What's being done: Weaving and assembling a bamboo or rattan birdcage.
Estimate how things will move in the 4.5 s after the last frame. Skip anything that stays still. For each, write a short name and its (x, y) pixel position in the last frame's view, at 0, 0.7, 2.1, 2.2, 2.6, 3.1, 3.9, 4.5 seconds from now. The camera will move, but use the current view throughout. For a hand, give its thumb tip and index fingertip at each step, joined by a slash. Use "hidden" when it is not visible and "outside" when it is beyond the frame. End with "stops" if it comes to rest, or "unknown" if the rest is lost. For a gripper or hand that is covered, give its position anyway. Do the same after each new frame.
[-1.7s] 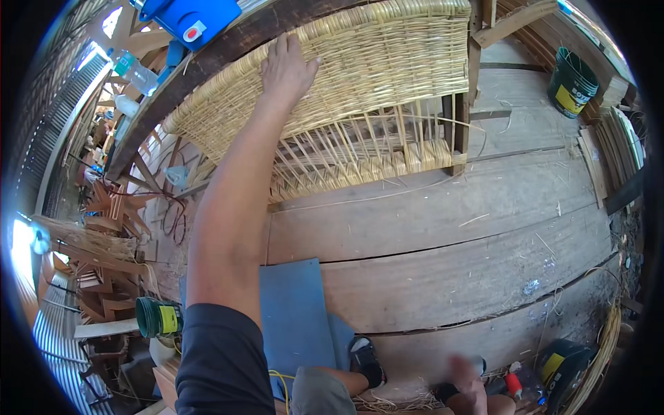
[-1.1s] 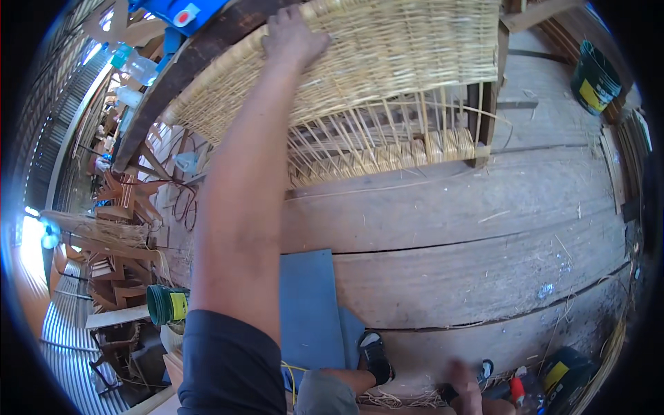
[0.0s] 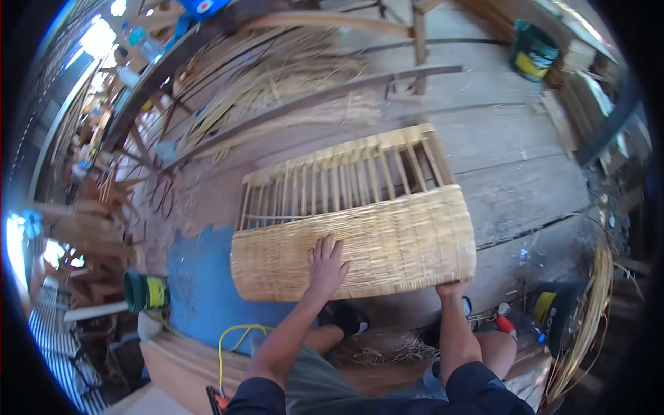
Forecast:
woven rattan panel with wooden frame: (353, 223) (350, 234) (347, 265) (339, 269) (340, 270) (350, 279) (375, 277) (352, 287)
long thin rattan strand: (285, 217) (269, 216) (299, 186) (297, 199) (281, 199) (304, 242) (290, 289) (276, 269)
left hand: (348, 265)/(339, 244) (250, 302)/(265, 294) (258, 384)/(274, 359) (265, 387)/(284, 365) (281, 389)/(305, 380) (210, 335)/(229, 333) (280, 293)/(269, 297) (273, 366)/(261, 348)
right hand: (471, 267)/(459, 252) (509, 280)/(491, 264) (431, 292)/(447, 281) (432, 299)/(448, 285) (435, 290)/(450, 281) (415, 289)/(427, 268) (374, 281)/(383, 264) (334, 289)/(337, 261)

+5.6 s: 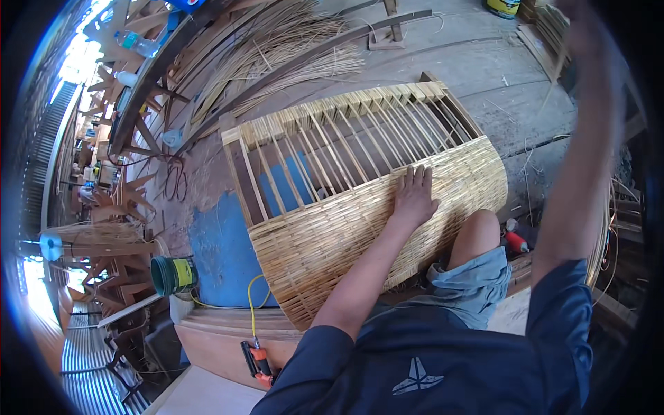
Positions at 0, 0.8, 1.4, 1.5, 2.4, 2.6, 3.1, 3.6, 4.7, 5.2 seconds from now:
long thin rattan strand: (555, 78) (414, 214) (402, 227) (397, 231) (410, 131) (398, 165) (385, 147) (365, 156) stops
left hand: (439, 199)/(424, 166) (363, 167)/(351, 172) (343, 167)/(337, 167) (334, 160)/(326, 158) (313, 172)/(307, 165) (316, 171)/(309, 168) (281, 181)/(275, 178) (239, 196)/(236, 199) (240, 197)/(235, 183) (247, 193)/(243, 189)

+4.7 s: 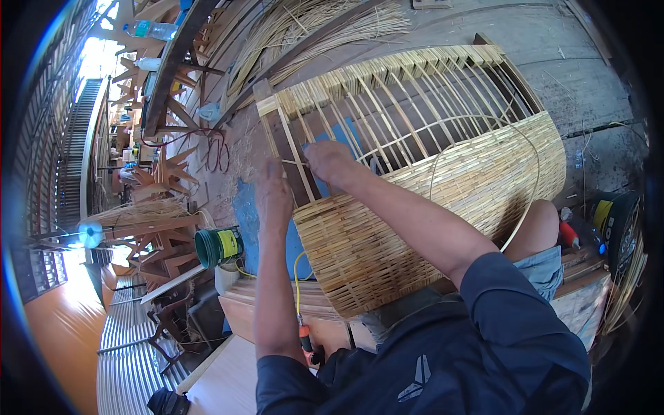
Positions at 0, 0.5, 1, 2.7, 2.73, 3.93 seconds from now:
long thin rattan strand: (420, 129) (418, 130) (312, 178) (335, 177) (337, 176) (312, 198)
left hand: (282, 175)/(276, 160) (290, 171)/(285, 166) (173, 270)/(170, 276) (239, 221)/(236, 213) (244, 216)/(242, 209) (278, 223)/(286, 229)
right hand: (313, 165)/(310, 161) (309, 156)/(311, 155) (483, 40)/(492, 29) (424, 169)/(429, 151) (424, 169)/(429, 151) (417, 179)/(423, 147)

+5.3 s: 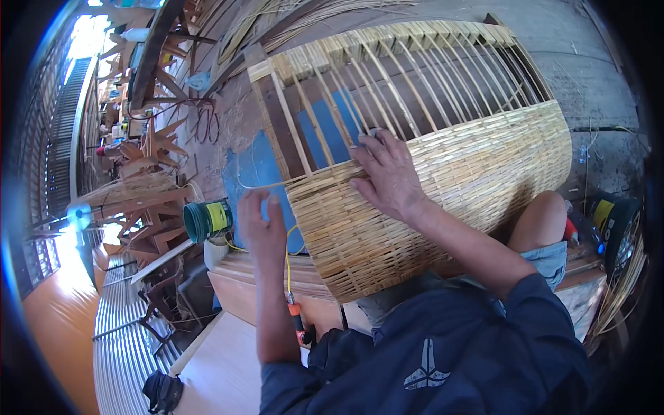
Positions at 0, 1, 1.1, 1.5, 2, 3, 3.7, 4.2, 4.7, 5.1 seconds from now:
woven rattan panel with wooden frame: (405, 150) (411, 148) (413, 143) hidden hidden hidden hidden (413, 148) (431, 140) (434, 141)
long thin rattan strand: (280, 184) (260, 198) (262, 197) hidden hidden hidden hidden hidden (282, 214) (276, 225)
small black-handled knife: hidden hidden hidden hidden hidden hidden hidden hidden (379, 237) (339, 218)
left hand: (280, 194)/(277, 185) (275, 180)/(290, 172) (275, 182)/(290, 172) unknown
right hand: (351, 181)/(349, 152) (396, 182)/(397, 159) (462, 183)/(464, 164) (595, 286)/(602, 280) (552, 355)/(554, 352) (493, 364)/(489, 366) (485, 363)/(482, 364) (511, 381)/(510, 380) (394, 252)/(379, 225) (354, 229)/(339, 210)

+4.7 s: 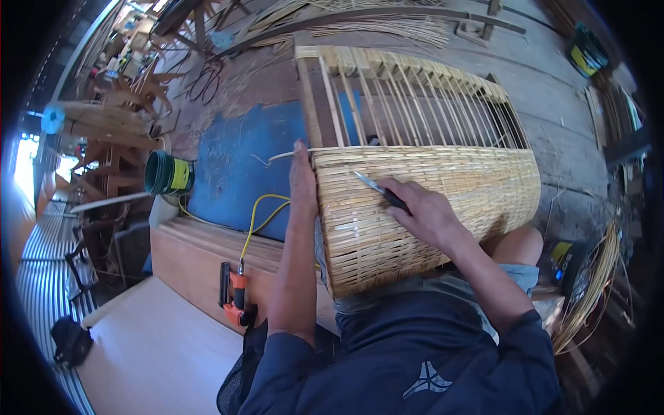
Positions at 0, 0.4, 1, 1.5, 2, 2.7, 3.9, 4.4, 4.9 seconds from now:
woven rattan panel with wooden frame: (415, 161) (400, 159) (393, 157) (385, 162) (379, 177) (377, 174) (449, 138) (565, 83) (584, 112)
long thin rattan strand: (288, 154) (279, 161) (278, 165) (274, 158) (274, 158) (274, 158) hidden hidden hidden
small black-handled knife: (384, 193) (352, 166) (368, 145) (382, 216) (368, 220) (473, 97) (482, 218) (536, 169) (623, 206)
left hand: (297, 144)/(316, 143) (302, 146)/(312, 138) (308, 145)/(318, 139) (324, 185)/(329, 177) (324, 196)/(336, 181) (321, 192)/(336, 180) (280, 303)/(252, 258) unknown
right hand: (394, 210)/(387, 181) (364, 178)/(354, 159) (365, 167)/(372, 140) (389, 233)/(382, 210) (377, 234)/(365, 211) (463, 126)/(461, 86) (475, 228)/(474, 222) (532, 171)/(525, 167) (633, 202)/(622, 181)

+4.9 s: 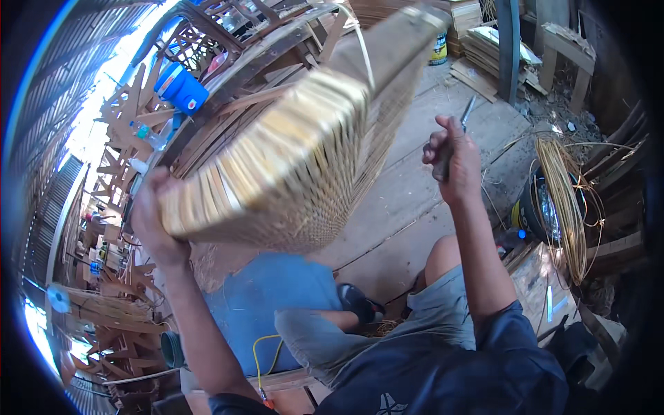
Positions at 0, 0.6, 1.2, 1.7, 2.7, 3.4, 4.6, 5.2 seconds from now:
woven rattan panel with wooden frame: (311, 156) (366, 280) (430, 234) (448, 228) (439, 227) (455, 234) (447, 229) (447, 229)
long thin rattan strand: (361, 41) (501, 343) (579, 262) (552, 259) (552, 259) (552, 259) (535, 284) (519, 235)
small black-handled knife: (454, 135) (492, 251) (509, 201) (517, 259) (495, 242) (516, 326) (542, 341) (542, 341)
dark-handled hammer: hidden hidden hidden (527, 330) (527, 330) (527, 330) (513, 354) (573, 277)
left hand: (146, 195)/(162, 176) (268, 368)/(268, 340) (455, 284)/(454, 249) (468, 266)/(469, 233) (466, 239)/(468, 235) (464, 232)/(467, 224) (515, 268)/(510, 263) (498, 212)/(490, 232)
right hand: (453, 120)/(438, 122) (484, 245)/(474, 239) (497, 200)/(492, 206) (499, 259)/(499, 257) (494, 257)/(491, 236) (506, 332)/(510, 330) (496, 365)/(500, 371) (529, 311)/(529, 304)

